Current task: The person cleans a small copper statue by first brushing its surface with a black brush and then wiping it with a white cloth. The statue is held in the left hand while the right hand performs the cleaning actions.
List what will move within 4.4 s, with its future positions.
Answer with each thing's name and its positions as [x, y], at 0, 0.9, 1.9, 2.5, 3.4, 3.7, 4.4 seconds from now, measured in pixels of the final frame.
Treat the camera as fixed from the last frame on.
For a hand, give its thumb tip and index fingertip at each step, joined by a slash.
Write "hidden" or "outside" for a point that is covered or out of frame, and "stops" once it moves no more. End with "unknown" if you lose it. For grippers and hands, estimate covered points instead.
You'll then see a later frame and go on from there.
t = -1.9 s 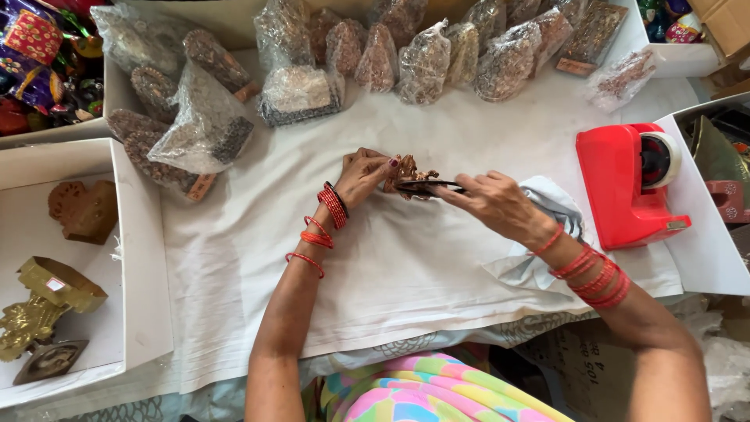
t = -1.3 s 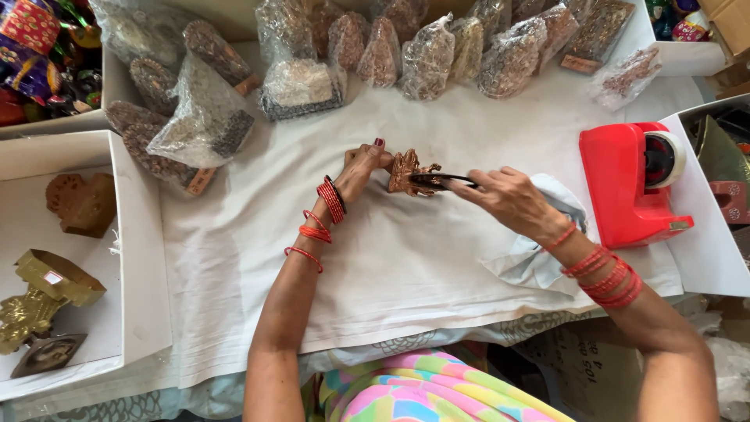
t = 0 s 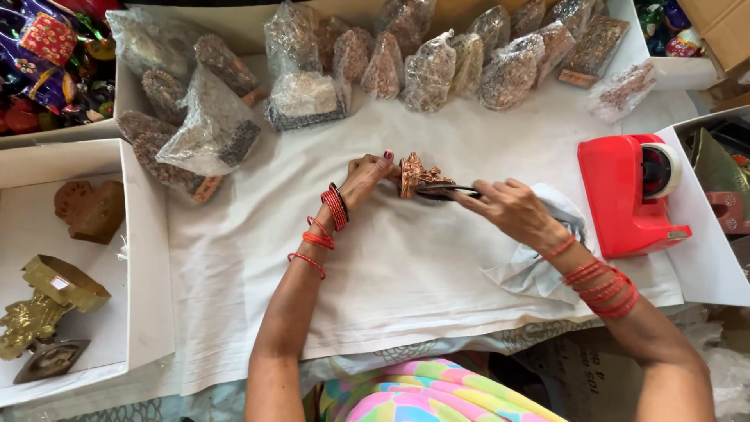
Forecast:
small copper statue: [420, 177] [417, 177] [418, 169] [404, 149] [401, 187] [410, 183] [411, 177]
black brush: [446, 191] [576, 125] stops
white cloth: [544, 244] [544, 244] [555, 187] [451, 157] [417, 190] [419, 171] [431, 162]
left hand: [390, 153]/[399, 177] [398, 169]/[397, 166] [400, 157]/[397, 156] [376, 146]/[362, 140] [414, 209]/[415, 174] [404, 201]/[395, 181] [410, 206]/[395, 183]
right hand: [483, 201]/[455, 191] [567, 135]/[606, 109] [570, 197]/[556, 176] [474, 155]/[459, 124] [450, 194]/[422, 172] [442, 183]/[417, 158] [450, 173]/[428, 153]

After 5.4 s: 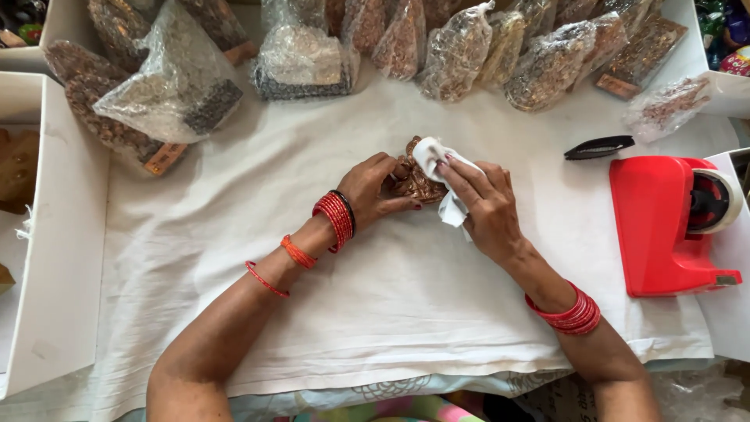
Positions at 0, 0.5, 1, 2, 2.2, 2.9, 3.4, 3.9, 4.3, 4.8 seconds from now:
small copper statue: [414, 175] [415, 177] [419, 168] [418, 167] [418, 177] [426, 172] [420, 161] [430, 170] [431, 172] [434, 177]
white cloth: [445, 178] [435, 188] [437, 202] [441, 194] [454, 191] [465, 181] [450, 198] [436, 203] [447, 204] [442, 209]
left hand: [414, 205]/[405, 171] [413, 203]/[402, 176] [416, 203]/[399, 182] [414, 204]/[401, 178] [416, 207]/[400, 178] [419, 207]/[413, 163] [402, 196]/[412, 193] [392, 202]/[412, 171] [404, 199]/[413, 189] [400, 205]/[421, 196]
right hand: [445, 204]/[440, 173] [447, 211]/[435, 189] [446, 216]/[433, 204] [446, 211]/[433, 201] [465, 199]/[451, 185] [473, 184]/[468, 168] [453, 208]/[449, 173] [441, 223]/[437, 203] [446, 216]/[446, 194] [436, 226]/[435, 212]

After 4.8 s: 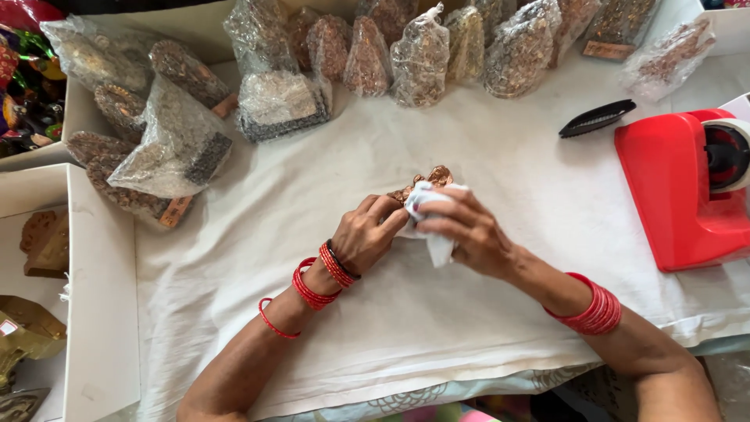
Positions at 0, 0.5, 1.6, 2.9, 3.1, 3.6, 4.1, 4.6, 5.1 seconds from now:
small copper statue: [417, 188] [416, 186] [409, 195] [409, 196] [418, 187] [419, 186] [414, 188] [407, 201] [410, 204]
white cloth: [431, 217] [426, 210] [450, 193] [453, 192] [423, 221] [416, 228] [422, 209] [436, 196] [441, 193]
left hand: [391, 220]/[408, 208] [394, 211]/[397, 197] [383, 209]/[400, 202] [420, 230]/[398, 185] [419, 235]/[403, 188] [413, 232]/[407, 189] [415, 239]/[405, 188] [414, 232]/[403, 188] [413, 233]/[403, 188]
right hand: [430, 234]/[422, 221] [429, 228]/[424, 215] [450, 198]/[443, 182] [459, 196]/[449, 178] [434, 234]/[422, 214] [423, 239]/[413, 227] [430, 220]/[421, 207] [443, 209]/[434, 190] [444, 208]/[436, 188]

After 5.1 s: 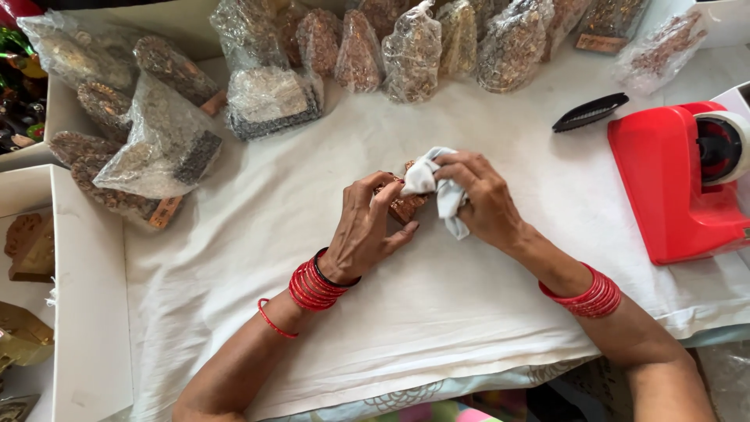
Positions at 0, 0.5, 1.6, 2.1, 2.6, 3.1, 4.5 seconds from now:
right hand: [442, 201]/[434, 181] [443, 196]/[439, 179] [447, 195]/[435, 172] [448, 193]/[436, 171] [448, 194]/[436, 175] [455, 186]/[441, 168] [440, 213]/[429, 190]

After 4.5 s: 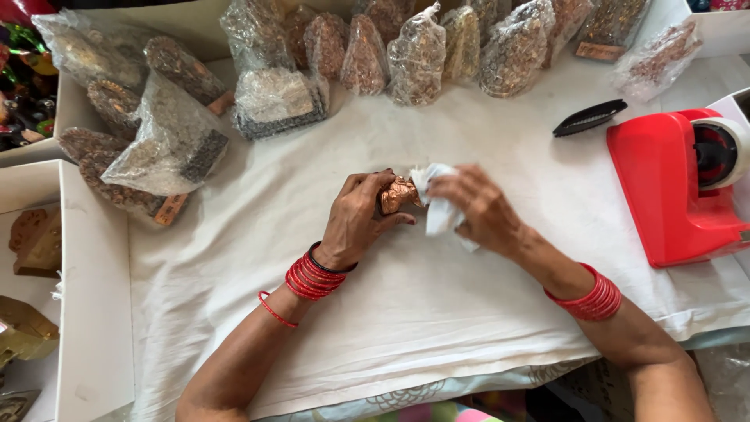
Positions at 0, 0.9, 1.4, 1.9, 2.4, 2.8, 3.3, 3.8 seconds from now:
right hand: [442, 215]/[432, 192] [450, 198]/[439, 181] [449, 199]/[438, 177] [429, 217]/[419, 200] [441, 210]/[429, 190] [446, 201]/[437, 178] stops

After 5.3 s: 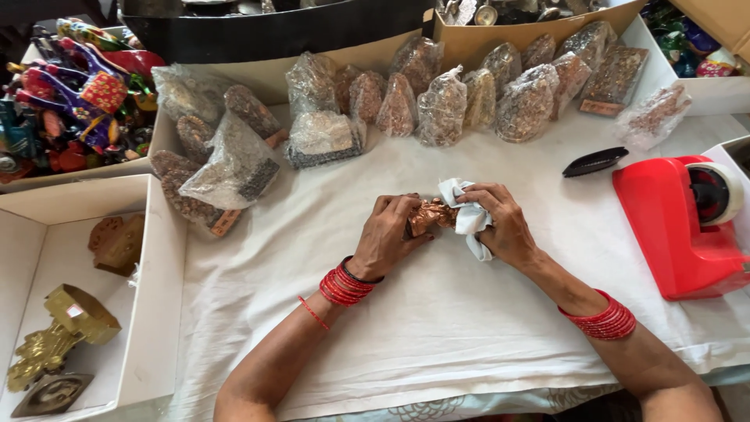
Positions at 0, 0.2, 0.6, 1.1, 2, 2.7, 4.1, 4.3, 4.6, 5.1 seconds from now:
white cloth: [468, 215] [468, 212] [452, 217] [459, 213] [452, 224] [462, 219] [462, 216] [457, 225] [466, 224] [471, 217]
left hand: [429, 238]/[417, 201] [428, 236]/[419, 201] [429, 225]/[418, 192] [429, 228]/[418, 191] [430, 231]/[417, 193] [429, 236]/[417, 194] [431, 232]/[415, 195] [431, 230]/[415, 194] [436, 231]/[417, 196] [443, 232]/[416, 198]
right hand: [469, 225]/[462, 199] [470, 222]/[463, 198] [454, 238]/[446, 213] [461, 225]/[455, 201] [457, 242]/[447, 220] [465, 229]/[462, 204] [460, 233]/[458, 207] [460, 242]/[454, 217] [465, 235]/[463, 211] [472, 228]/[468, 204]

